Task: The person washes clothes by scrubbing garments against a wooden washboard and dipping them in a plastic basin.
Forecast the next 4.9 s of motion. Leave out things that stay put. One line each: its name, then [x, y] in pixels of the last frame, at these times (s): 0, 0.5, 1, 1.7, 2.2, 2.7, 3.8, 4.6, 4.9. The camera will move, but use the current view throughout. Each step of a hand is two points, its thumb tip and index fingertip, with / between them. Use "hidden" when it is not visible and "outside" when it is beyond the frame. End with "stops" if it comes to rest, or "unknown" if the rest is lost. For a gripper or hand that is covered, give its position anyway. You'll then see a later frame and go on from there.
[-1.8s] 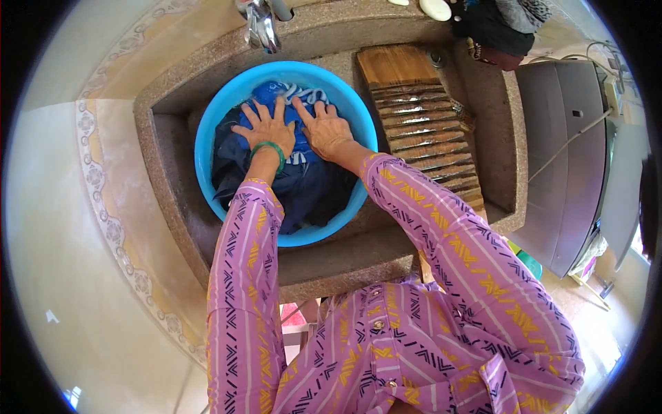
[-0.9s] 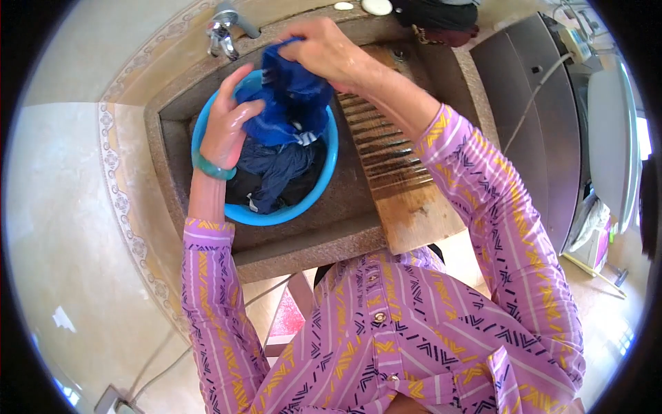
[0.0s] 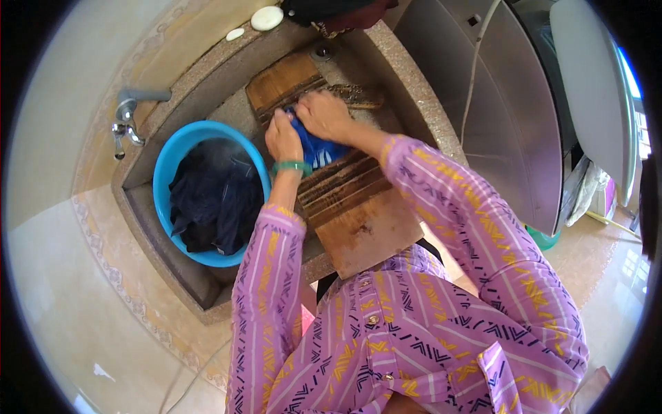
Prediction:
bright blue garment with white stripes: [316, 143] [325, 152] [328, 159] [329, 166] [329, 173] [337, 194] [385, 23] [386, 33] [386, 33]
left hand: [285, 110]/[293, 115] [293, 122]/[301, 127] [300, 125]/[305, 130] [301, 130]/[299, 136] [310, 139]/[308, 137] [325, 167]/[319, 160] outside/[355, 14] [211, 128]/[200, 119] [205, 204]/[185, 205]
right hand: [296, 110]/[303, 113] [307, 122]/[313, 123] [311, 125]/[318, 125] [299, 129]/[307, 128] [305, 137]/[315, 137] [318, 161]/[320, 160] [406, 1]/[395, 6] [418, 27]/[438, 16] [341, 87]/[334, 85]

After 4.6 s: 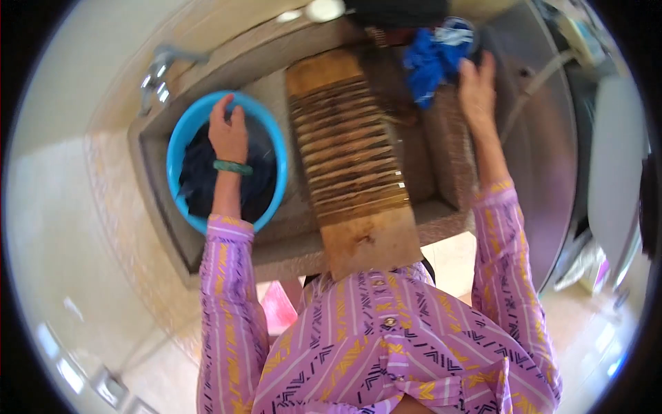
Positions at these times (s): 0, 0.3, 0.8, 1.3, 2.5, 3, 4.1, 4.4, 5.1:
navy blue garment: [212, 171] [233, 181] [161, 197] [150, 211] [339, 143] [344, 149] [338, 139] [356, 182] [337, 138]
left hand: [240, 108]/[230, 96] [215, 178]/[195, 174] [128, 194]/[133, 180] [170, 173]/[186, 147] [326, 102]/[321, 108] [325, 107]/[323, 114] [312, 88]/[306, 90] [350, 171]/[347, 169] [313, 93]/[314, 94]
right hand: [465, 61]/[486, 54] [377, 103]/[372, 99] [213, 181]/[208, 160] [187, 151]/[169, 146] [330, 98]/[340, 102] [330, 110]/[338, 109] [329, 86]/[338, 87] [347, 159]/[353, 155] [327, 92]/[332, 95]

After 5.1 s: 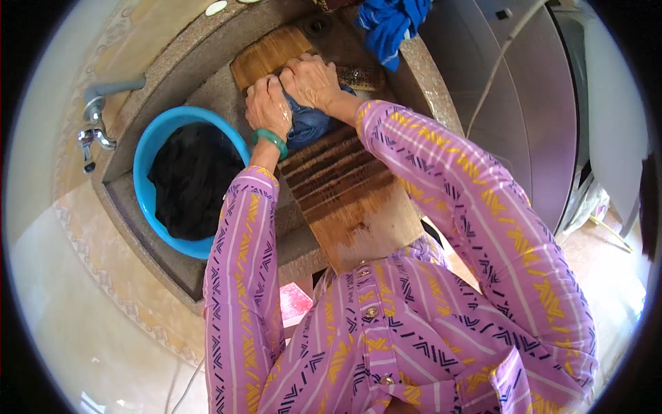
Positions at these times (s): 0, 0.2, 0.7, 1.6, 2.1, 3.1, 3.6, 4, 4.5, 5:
navy blue garment: [306, 121] [330, 171] [328, 172] [326, 174] [304, 142] [106, 302] [93, 321] [142, 238] [147, 246] [318, 174]
left hand: [271, 76]/[273, 77] [304, 138]/[301, 133] [300, 138]/[300, 133] [303, 132]/[305, 140] [258, 104]/[272, 108] unknown
right hand: [286, 72]/[293, 74] [311, 132]/[317, 129] [302, 136]/[314, 127] [314, 138]/[318, 132] [287, 119]/[303, 81] [200, 183]/[192, 138] [159, 203]/[158, 195] [94, 180]/[82, 158] unknown

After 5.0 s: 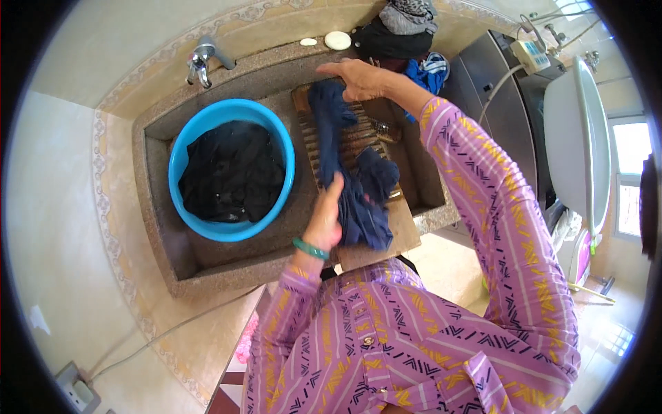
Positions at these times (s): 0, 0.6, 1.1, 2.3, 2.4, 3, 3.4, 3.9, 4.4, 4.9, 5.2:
navy blue garment: [352, 181] [357, 171] [361, 183] [363, 181] [363, 181] [362, 182] [358, 186] [354, 181] [352, 172] [356, 161] [343, 176]
small white soap bar: [308, 41] [324, 99] [335, 139] hidden hidden [338, 122] hidden hidden hidden hidden hidden
left hand: [338, 174]/[358, 180] [349, 196]/[345, 190] [355, 200]/[343, 188] [364, 195]/[347, 176] [363, 195]/[347, 176] [358, 190]/[341, 172] [339, 186]/[325, 186] [352, 200]/[337, 186] [383, 208]/[377, 185] [374, 199]/[368, 178] [373, 200]/[366, 182]
right hand: [343, 96]/[317, 72] [313, 49]/[309, 44] [322, 133]/[325, 121] [312, 116]/[318, 111] [311, 114]/[318, 109] [307, 96]/[315, 85] [330, 117]/[324, 111] [307, 107]/[316, 97] [337, 129]/[340, 127] [324, 115]/[325, 91] [340, 150]/[348, 140]

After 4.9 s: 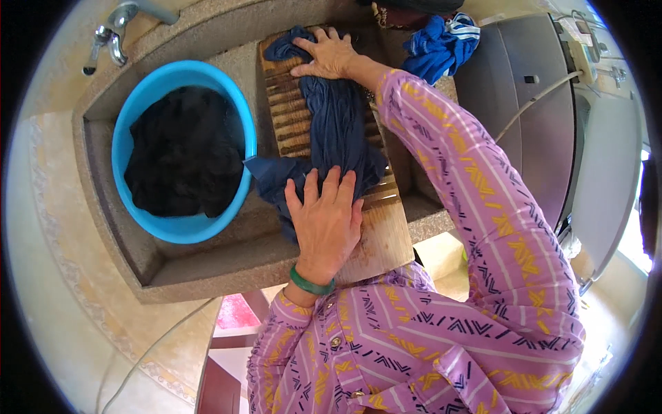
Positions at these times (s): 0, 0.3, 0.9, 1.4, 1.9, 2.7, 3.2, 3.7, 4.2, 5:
navy blue garment: [331, 140] [314, 162] [322, 153] [324, 154] [327, 162] [270, 34] [311, 152] [310, 145] [305, 138] [314, 146]
small white soap bar: hidden hidden hidden [313, 78] [355, 55] [330, 111] hidden hidden hidden hidden
left hand: [353, 199]/[347, 172] [351, 198]/[344, 174] [353, 194]/[349, 171] [351, 217]/[345, 204] [342, 143]/[313, 129] unknown
right hand: [293, 74]/[296, 44] [311, 123]/[322, 110] [305, 113]/[320, 103] [312, 74]/[310, 63] [344, 59]/[342, 64] [321, 111]/[317, 115] [338, 85]/[336, 82] [334, 52]/[342, 50] [324, 41]/[329, 50] [298, 62]/[309, 62]

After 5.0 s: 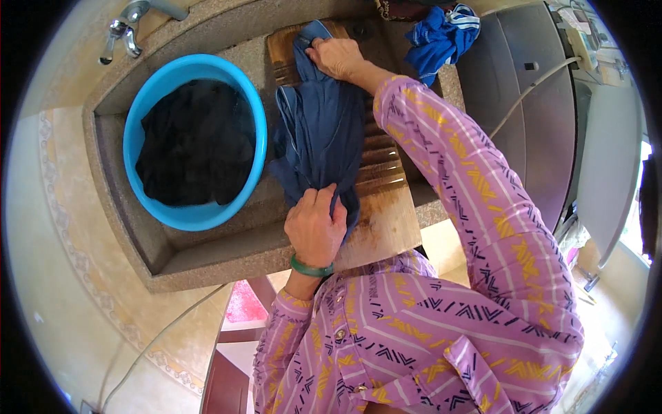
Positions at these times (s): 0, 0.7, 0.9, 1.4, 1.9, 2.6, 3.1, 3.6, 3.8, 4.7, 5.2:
navy blue garment: [321, 135] [323, 123] [314, 116] [329, 140] [330, 125] [325, 139] [322, 135] [323, 135] [328, 127] [320, 134] [323, 118]
left hand: [333, 201]/[333, 189] [333, 183]/[308, 154] [304, 171]/[290, 167] [367, 235]/[368, 202] [348, 200]/[347, 185] [343, 194]/[340, 181] [342, 193]/[338, 180] [343, 192]/[336, 181] stops
right hand: [303, 55]/[315, 55] [338, 58]/[352, 53] [337, 19]/[343, 29] [369, 48]/[370, 54] [349, 12]/[363, 16] [302, 108]/[312, 98] [305, 101]/[306, 92] [300, 104]/[303, 94] [294, 90]/[296, 80] [320, 118]/[326, 109] [273, 15]/[281, 25]

